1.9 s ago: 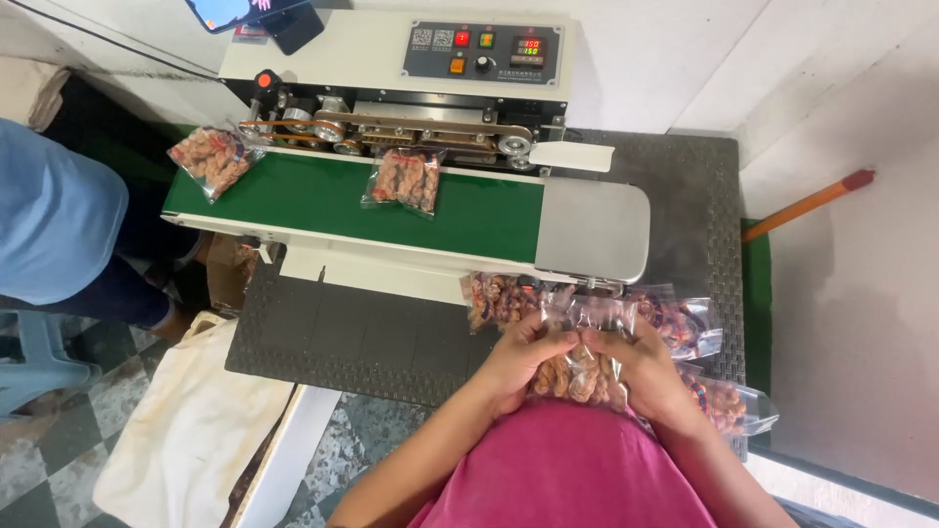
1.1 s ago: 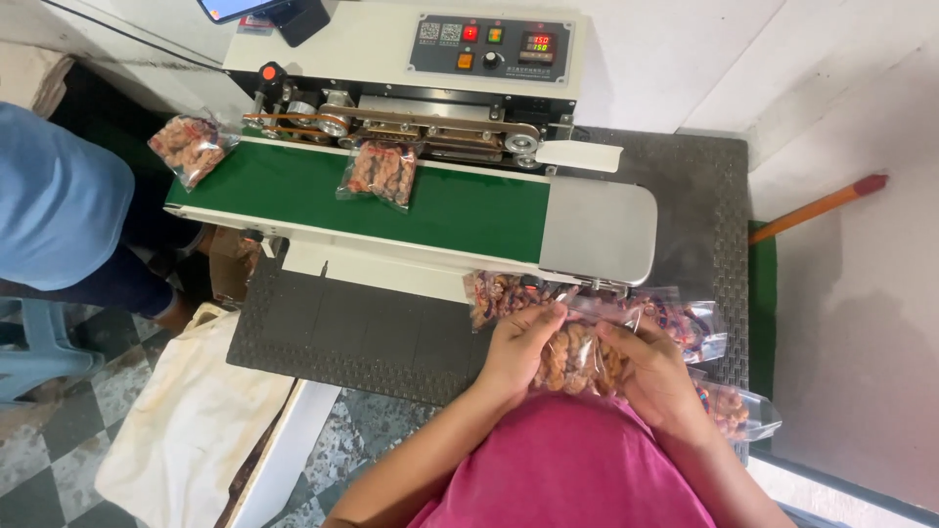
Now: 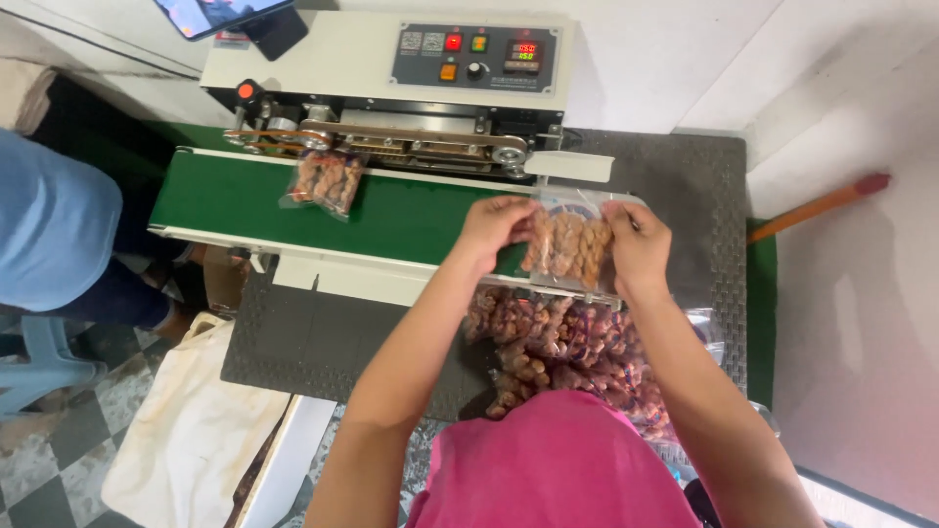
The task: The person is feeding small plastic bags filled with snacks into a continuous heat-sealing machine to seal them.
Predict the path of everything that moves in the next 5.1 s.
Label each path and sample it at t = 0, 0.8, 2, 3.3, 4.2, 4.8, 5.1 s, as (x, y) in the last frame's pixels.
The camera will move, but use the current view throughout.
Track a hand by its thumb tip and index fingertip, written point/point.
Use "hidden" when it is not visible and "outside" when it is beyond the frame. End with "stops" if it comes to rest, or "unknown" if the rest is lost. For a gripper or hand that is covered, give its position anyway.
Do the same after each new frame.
clear bag of twisted snacks: (569, 241) (537, 184) (348, 236) stops
clear bag of twisted snacks: (496, 314) (496, 314) (483, 318) (545, 340) (535, 377) (545, 360) (547, 352)
left hand: (536, 207)/(534, 207) (507, 171)/(501, 174) (470, 335)/(456, 316) (551, 346)/(538, 329) (548, 365)/(538, 355) (548, 365)/(544, 337) (534, 350)/(539, 324)
right hand: (609, 205)/(609, 206) (585, 169)/(595, 169) (587, 280)/(590, 279) (546, 359)/(561, 329) (544, 385)/(556, 360) (548, 380)/(561, 360) (559, 372)/(574, 335)

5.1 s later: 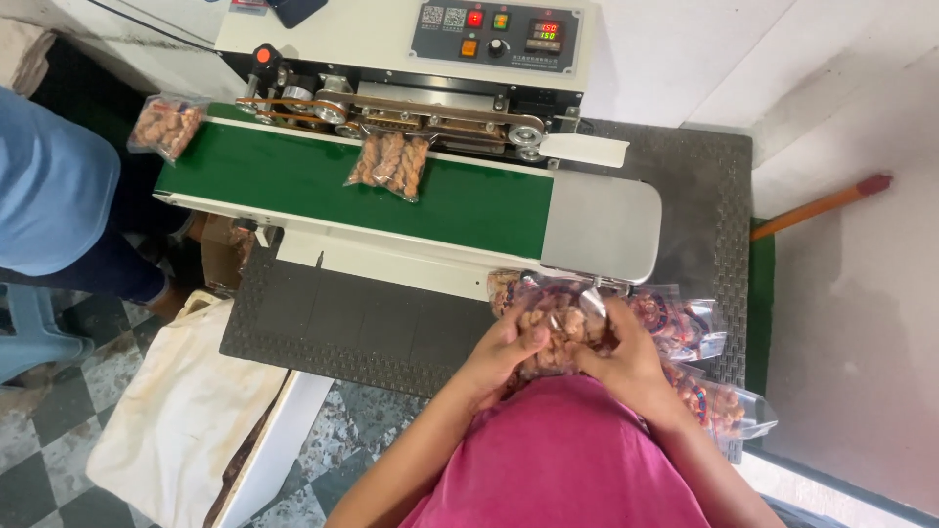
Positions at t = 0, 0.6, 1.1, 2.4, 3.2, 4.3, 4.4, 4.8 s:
clear bag of twisted snacks: (559, 329) (559, 339) (562, 337) (556, 347) (569, 275) (571, 244) (574, 261) (563, 299)
left hand: (550, 322)/(552, 300) (571, 327)/(556, 311) (572, 334)/(558, 318) (538, 309)/(540, 328) (555, 237)/(548, 243) (595, 233)/(575, 218) (582, 238)/(571, 230) (593, 288)/(566, 266)
right hand: (569, 349)/(586, 314) (564, 347)/(582, 335) (578, 347)/(584, 323) (561, 328)/(562, 323) (606, 241)/(613, 243) (570, 255)/(606, 213) (582, 277)/(613, 239) (586, 281)/(598, 262)

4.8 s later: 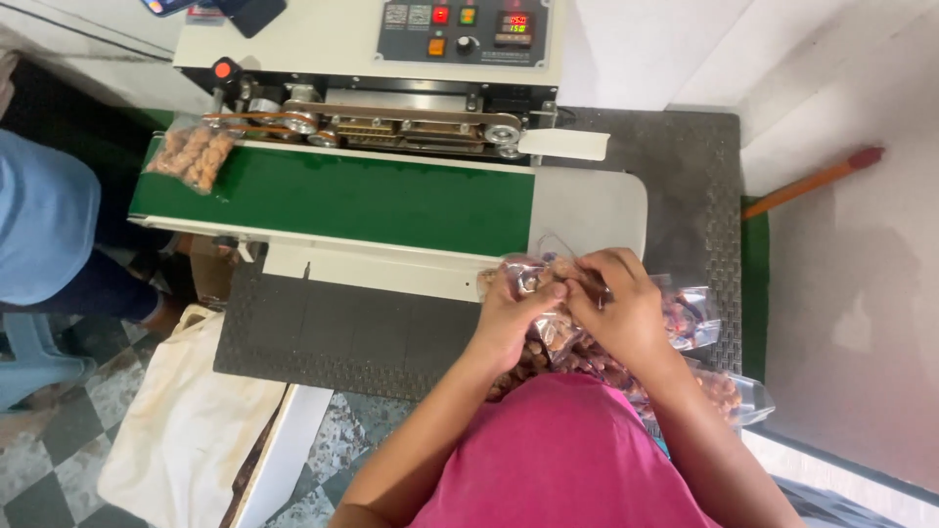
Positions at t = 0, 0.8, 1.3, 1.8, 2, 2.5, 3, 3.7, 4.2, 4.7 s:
clear bag of twisted snacks: (547, 302) (535, 380) (524, 378) (541, 386) (543, 381) (541, 365) (556, 283) (563, 167) (527, 151) (495, 157)
left hand: (575, 290)/(548, 269) (581, 331)/(578, 301) (569, 320)/(570, 298) (580, 340)/(574, 325) (567, 326)/(564, 318) (561, 314)/(555, 321) (546, 254)/(540, 261) (527, 178)/(526, 181) (505, 155)/(503, 156) (488, 151)/(484, 154)
right hand: (569, 282)/(580, 262) (558, 349)/(566, 301) (536, 341)/(551, 309) (570, 335)/(569, 322) (564, 310)/(562, 310) (571, 327)/(575, 328) (608, 258)/(613, 263) (601, 173)/(603, 176) (580, 147)/(587, 147) (567, 145)/(578, 147)

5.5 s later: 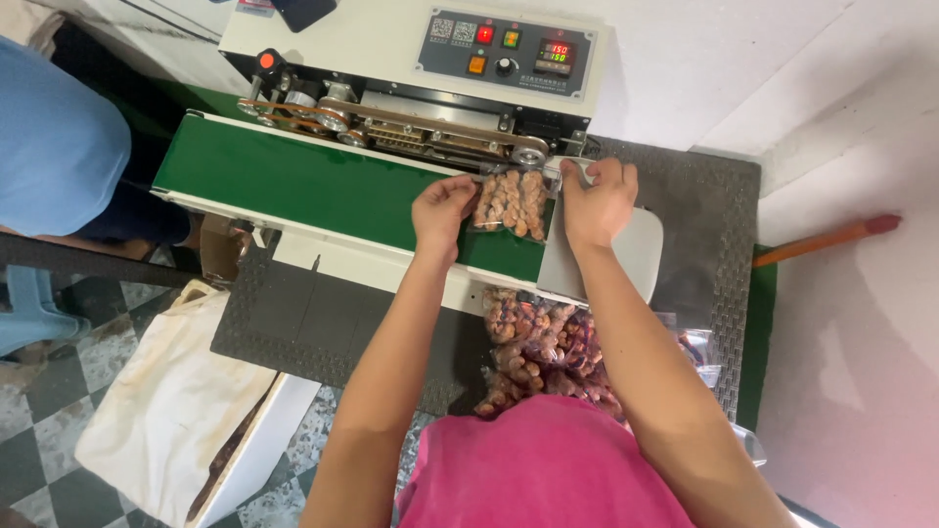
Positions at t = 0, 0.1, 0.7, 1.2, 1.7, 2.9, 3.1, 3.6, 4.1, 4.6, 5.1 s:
clear bag of twisted snacks: (514, 201) (298, 186) stops
clear snack bag with red print: (511, 318) (511, 318) (515, 318) (514, 321) (507, 327) (552, 401) (545, 392) (579, 259) (567, 202) (541, 201) (497, 229)
left hand: (474, 187)/(469, 180) (458, 197)/(456, 189) (506, 342)/(501, 296) (503, 347)/(505, 290) (491, 357)/(479, 312) (552, 339)/(550, 344) (533, 330)/(528, 333) (544, 216)/(541, 218) (537, 173)/(533, 177) (516, 167)/(512, 169) (501, 392)/(509, 347)
right hand: (565, 168)/(588, 179) (565, 169)/(590, 178) (616, 275)/(611, 272) (629, 353)/(622, 345) (628, 358)/(624, 352) (556, 352)/(559, 350) (564, 339)/(567, 348) (610, 220)/(616, 222) (611, 178)/(618, 180) (601, 174)/(614, 179) (599, 178)/(617, 181)

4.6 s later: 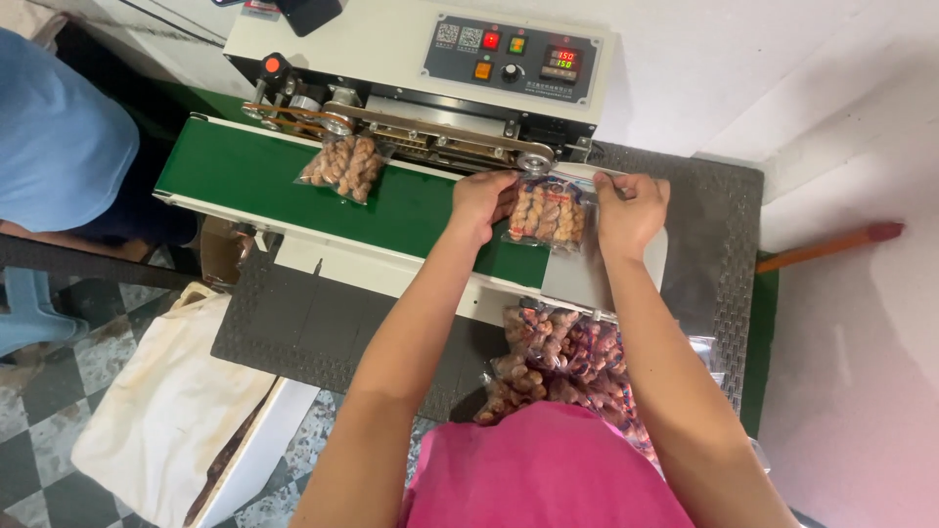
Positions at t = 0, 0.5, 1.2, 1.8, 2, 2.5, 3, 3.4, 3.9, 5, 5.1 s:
clear snack bag with red print: (549, 210) (277, 193) stops
clear bag of twisted snacks: (516, 374) (513, 375) (524, 356) (580, 397) (578, 415) (564, 394) (594, 283) (580, 220) (558, 214) (487, 294) (487, 294)
clear bag of twisted snacks: hidden hidden (508, 393) (508, 393) (508, 393) (508, 393) (508, 393) (508, 393) (508, 393) (520, 381) (530, 371)
left hand: (519, 172)/(514, 174) (503, 399)/(510, 353) (496, 362)/(484, 337) (571, 380)/(544, 375) (578, 367)/(566, 360) (535, 332)/(531, 332) (553, 241)/(551, 242) (542, 181)/(537, 187) (513, 179)/(511, 176) (497, 394)/(483, 372) (503, 390)/(495, 357)
right hand: (604, 180)/(617, 185) (603, 184)/(620, 188) (601, 387)/(611, 368) (563, 382)/(574, 357) (573, 377)/(580, 357) (589, 347)/(591, 347) (621, 244)/(626, 248) (612, 191)/(619, 195) (602, 181)/(618, 189) (600, 409)/(603, 391) (578, 425)/(592, 356)

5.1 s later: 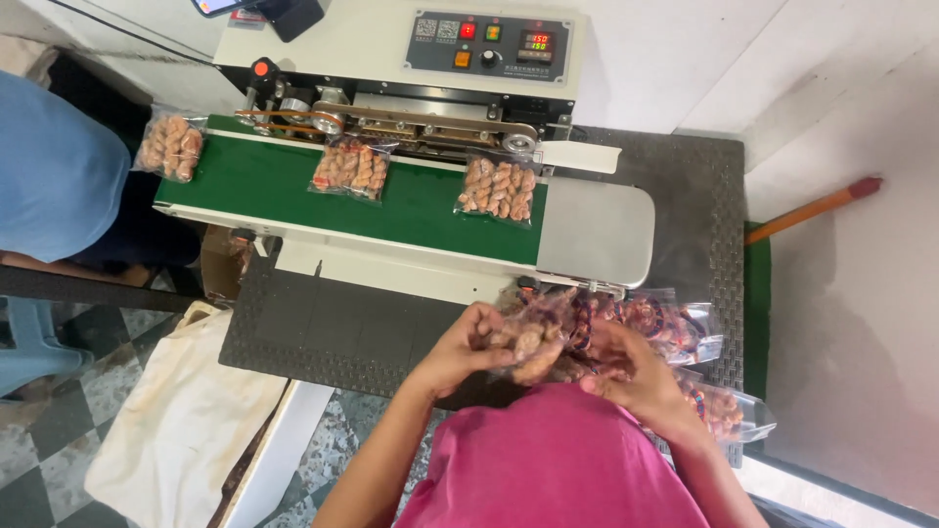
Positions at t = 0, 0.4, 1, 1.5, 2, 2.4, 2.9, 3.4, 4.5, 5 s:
clear bag of twisted snacks: (534, 340) (561, 333) (575, 356) (573, 360) (571, 366) (567, 348) (568, 307) (576, 273) (563, 195) (545, 192)
left hand: (510, 360)/(499, 329) (563, 355)/(550, 318) (574, 347)/(567, 329) (555, 317)/(554, 309) (565, 331)/(558, 330) (546, 303)/(545, 304) (542, 262)/(539, 262) (544, 239)/(539, 236) (527, 162)/(525, 170) (513, 159)/(513, 165)
right hand: (585, 383)/(594, 320) (560, 354)/(570, 324) (572, 352)/(584, 331) (568, 343)/(586, 335) (576, 330)/(583, 328) (586, 305)/(595, 310) (605, 271)/(603, 283) (628, 215)/(612, 236) (599, 159)/(607, 163) (592, 160)/(605, 162)

